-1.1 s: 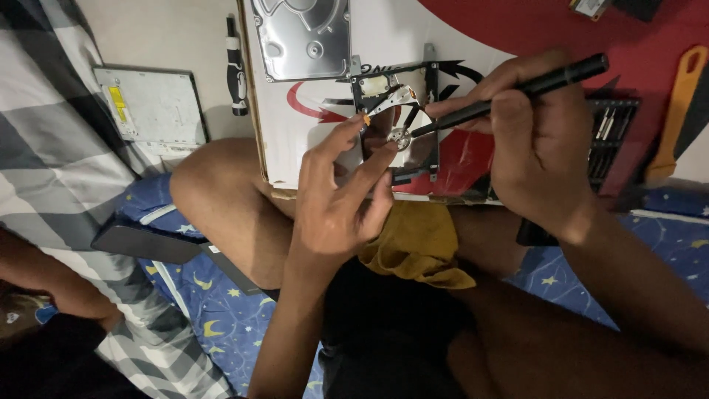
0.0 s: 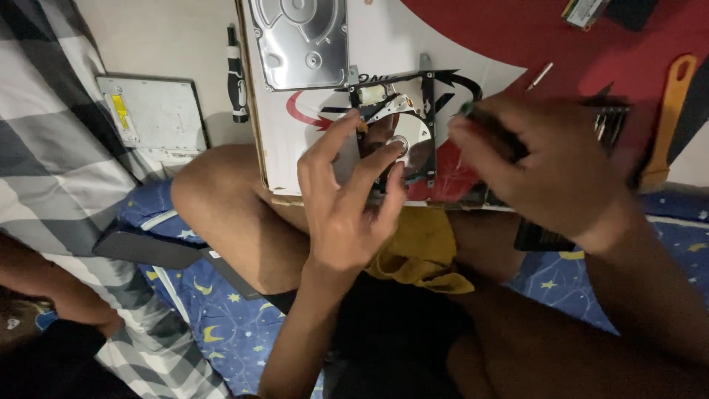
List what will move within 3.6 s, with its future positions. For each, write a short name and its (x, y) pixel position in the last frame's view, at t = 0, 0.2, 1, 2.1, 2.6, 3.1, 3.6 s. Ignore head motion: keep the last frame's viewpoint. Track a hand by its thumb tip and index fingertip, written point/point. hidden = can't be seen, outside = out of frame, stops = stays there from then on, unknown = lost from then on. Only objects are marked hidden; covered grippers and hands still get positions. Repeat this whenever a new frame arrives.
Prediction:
black precision screwdriver: (493, 130) (465, 140) (428, 142) (451, 129) (459, 145) (463, 138) (462, 137)
left hand: (396, 162)/(398, 145) (369, 165)/(378, 151) (358, 164)/(363, 142) (385, 174)/(393, 155) (379, 181)/(388, 160) stops
right hand: (459, 137)/(465, 153) (446, 146)/(429, 125) (438, 150)/(438, 138) (438, 142)/(444, 129) (443, 159)/(443, 156) (443, 146)/(444, 136) (444, 148)/(442, 139)

